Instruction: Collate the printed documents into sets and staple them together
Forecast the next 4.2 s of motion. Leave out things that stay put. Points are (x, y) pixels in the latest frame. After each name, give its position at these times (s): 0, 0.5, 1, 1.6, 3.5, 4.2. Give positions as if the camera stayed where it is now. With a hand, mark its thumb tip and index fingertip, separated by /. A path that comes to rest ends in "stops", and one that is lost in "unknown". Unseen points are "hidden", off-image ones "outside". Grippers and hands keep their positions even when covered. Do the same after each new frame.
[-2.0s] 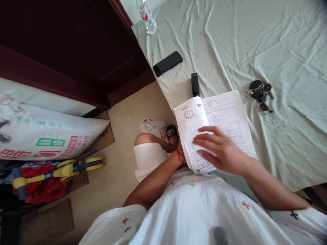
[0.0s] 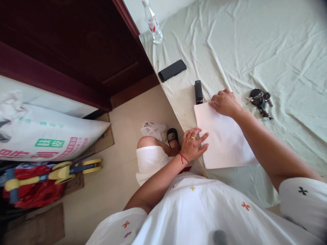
left hand: (208, 144)/(209, 134) (208, 144)/(208, 135) (208, 144)/(209, 135) (198, 113)/(196, 122) (199, 108)/(199, 112) (196, 105)/(195, 92)
right hand: (210, 103)/(210, 103) (208, 102)/(209, 103) (209, 102)/(209, 106) (214, 107)/(211, 113) (209, 105)/(207, 108) (207, 99)/(206, 102)

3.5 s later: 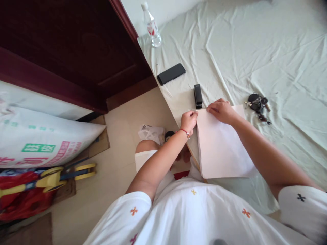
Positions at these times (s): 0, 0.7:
left hand: (198, 112)/(198, 116) (195, 109)/(194, 96)
right hand: (208, 109)/(206, 112) (206, 103)/(205, 106)

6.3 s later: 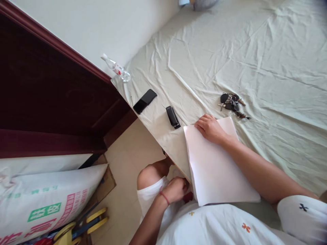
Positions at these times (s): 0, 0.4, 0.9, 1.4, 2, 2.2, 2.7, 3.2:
stack of white printed documents: (217, 163) (212, 169) (206, 151) (207, 145) (207, 143) (208, 145) (207, 146) (206, 147)
left hand: (189, 184)/(186, 192) (180, 145)/(182, 142) (175, 138)/(183, 143) (178, 140)/(179, 150) stops
right hand: (195, 125)/(196, 129) (185, 134)/(186, 138) (221, 123)/(222, 115) (220, 130)/(223, 134) (222, 127)/(223, 130) stops

